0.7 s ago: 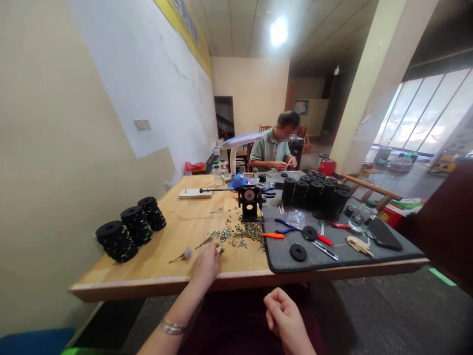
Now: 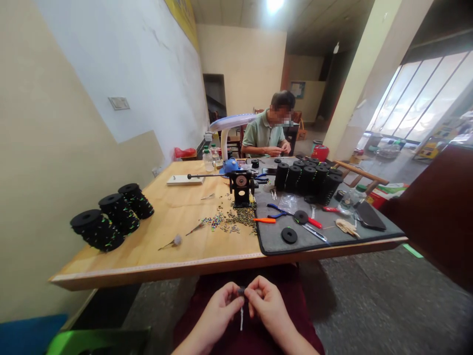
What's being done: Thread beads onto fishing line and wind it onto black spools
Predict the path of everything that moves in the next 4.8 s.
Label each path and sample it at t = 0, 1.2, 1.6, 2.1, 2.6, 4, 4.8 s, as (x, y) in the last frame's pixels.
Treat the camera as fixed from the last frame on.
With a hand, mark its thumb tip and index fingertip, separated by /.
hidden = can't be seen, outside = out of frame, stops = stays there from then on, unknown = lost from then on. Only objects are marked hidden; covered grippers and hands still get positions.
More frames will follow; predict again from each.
dark bunch of stopper beads on wire stem: (242, 295) (234, 292) (234, 288) (239, 294) (239, 298) (223, 292) (229, 294)
left hand: (248, 298)/(242, 302) (246, 288)/(241, 294) (246, 289)/(242, 294) (245, 294)/(246, 301) (248, 300)/(248, 306) (238, 295)/(238, 290) (246, 290)/(242, 303)
right hand: (244, 287)/(250, 296) (244, 291)/(249, 302) (242, 295)/(247, 305) (244, 289)/(248, 296) (252, 281)/(256, 292) (255, 296)/(257, 298) (241, 297)/(245, 306)

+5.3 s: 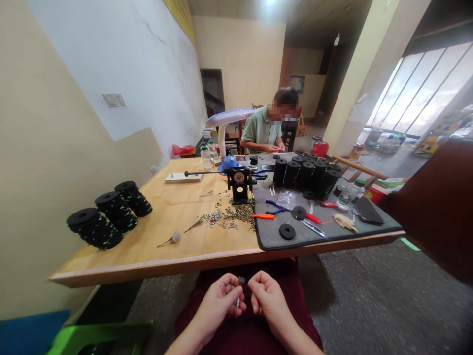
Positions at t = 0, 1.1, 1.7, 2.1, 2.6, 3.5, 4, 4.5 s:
dark bunch of stopper beads on wire stem: (241, 284) (237, 287) (235, 284) (236, 284) (234, 285) (236, 287) (234, 289) (223, 275)
left hand: (246, 286)/(240, 288) (248, 286)/(242, 293) (247, 285)/(240, 292) (247, 288)/(240, 294) (246, 289)/(239, 295) (248, 291)/(242, 295) (249, 290)/(247, 296) (235, 273)/(234, 274)
right hand: (249, 278)/(253, 288) (246, 280)/(251, 291) (240, 296)/(247, 304) (239, 299)/(247, 306) (241, 290)/(247, 298) (250, 278)/(253, 286) (247, 281)/(250, 288) (247, 299)/(251, 303)

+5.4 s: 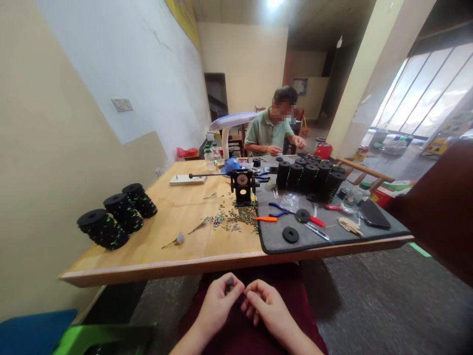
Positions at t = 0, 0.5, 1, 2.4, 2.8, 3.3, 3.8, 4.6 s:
dark bunch of stopper beads on wire stem: (229, 285) (228, 257) (221, 237) stops
light gray bunch of stopper beads on wire stem: (178, 240) (178, 240) hidden (244, 288) (238, 286) (235, 284) (235, 285) (244, 292)
left hand: (246, 283)/(240, 294) (232, 262)/(235, 260) (186, 241)/(192, 227) (252, 298)/(250, 295) (249, 291)/(246, 295) (246, 287)/(243, 290) (248, 288)/(243, 293) (255, 296)/(248, 305)
right hand: (245, 290)/(248, 297) (249, 287)/(255, 295) (254, 282)/(255, 289) (249, 284)/(251, 294) (250, 282)/(253, 294) (249, 285)/(254, 298) (248, 284)/(253, 296) (254, 277)/(257, 287)

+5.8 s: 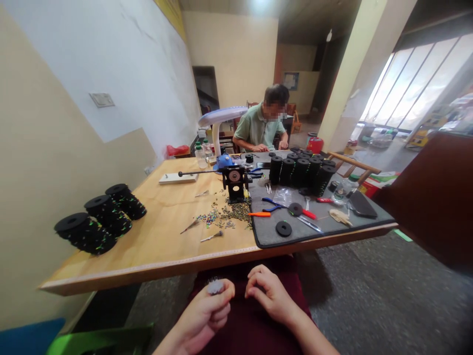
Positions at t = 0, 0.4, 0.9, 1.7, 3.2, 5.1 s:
light gray bunch of stopper beads on wire stem: (215, 287) (205, 281) (209, 271) (153, 235) stops
silver thread snips: (309, 224) (309, 224) (309, 224) (309, 224) (321, 231) (304, 228)
left hand: (233, 291)/(228, 296) (224, 284)/(221, 287) (230, 271)/(225, 278) (216, 269)/(217, 273) (245, 282)/(241, 294) unknown
right hand: (249, 288)/(248, 297) (255, 280)/(252, 287) (238, 281)/(241, 288) (252, 270)/(252, 276) (324, 236)/(316, 232) (307, 228)/(310, 232)

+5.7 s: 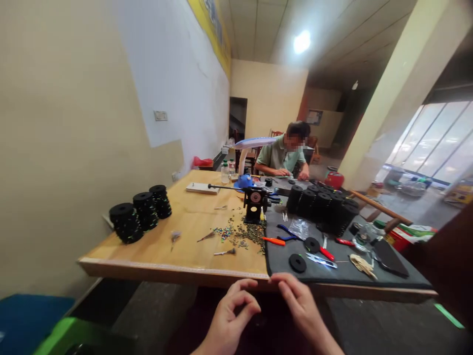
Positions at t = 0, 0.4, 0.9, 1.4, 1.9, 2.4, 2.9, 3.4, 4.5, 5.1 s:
thin fishing line: (265, 282) (233, 281) (210, 276) (218, 271) (218, 271) (228, 272) (235, 274) (235, 275) (252, 289) (253, 288)
left hand: (258, 303)/(257, 318) (229, 280)/(234, 285) (194, 287)/(199, 284) (213, 293)/(218, 275) (212, 294)/(218, 273) (218, 290)/(220, 272) (217, 290)/(219, 272) (218, 291)/(220, 274) (247, 286)/(244, 295) (248, 288)/(245, 297)
right hand: (283, 280)/(275, 280) (233, 286)/(236, 293) (222, 271)/(221, 276) (221, 270)/(222, 274) (222, 268)/(222, 271) (239, 272)/(235, 274) (253, 273)/(249, 276) (254, 274)/(250, 276) (264, 291)/(258, 294) (261, 290)/(258, 294)

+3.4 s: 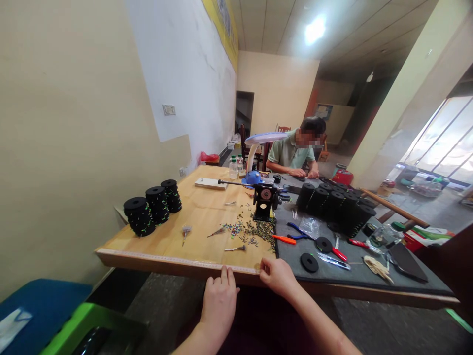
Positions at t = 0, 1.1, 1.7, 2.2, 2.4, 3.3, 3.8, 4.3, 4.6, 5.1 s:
thin fishing line: (246, 271) (265, 287) (266, 287) (263, 288) (266, 286) (276, 291) (280, 295) (281, 292) (284, 291) (286, 293)
left hand: (230, 286)/(231, 269) (260, 284)/(257, 293) (261, 286)/(258, 295) (262, 286)/(258, 296) (258, 283)/(254, 292) (280, 298)/(278, 300) (281, 307)/(276, 302) (284, 303)/(285, 306) (289, 289)/(282, 300) (288, 294)/(280, 301)
right hand: (265, 271)/(261, 273) (277, 290)/(272, 293) (274, 289)/(271, 293) (270, 289)/(264, 293) (274, 288)/(274, 292) (275, 286)/(284, 298) (280, 284)/(291, 297) (279, 283)/(288, 298) (284, 282)/(289, 297) (287, 283)/(292, 294)

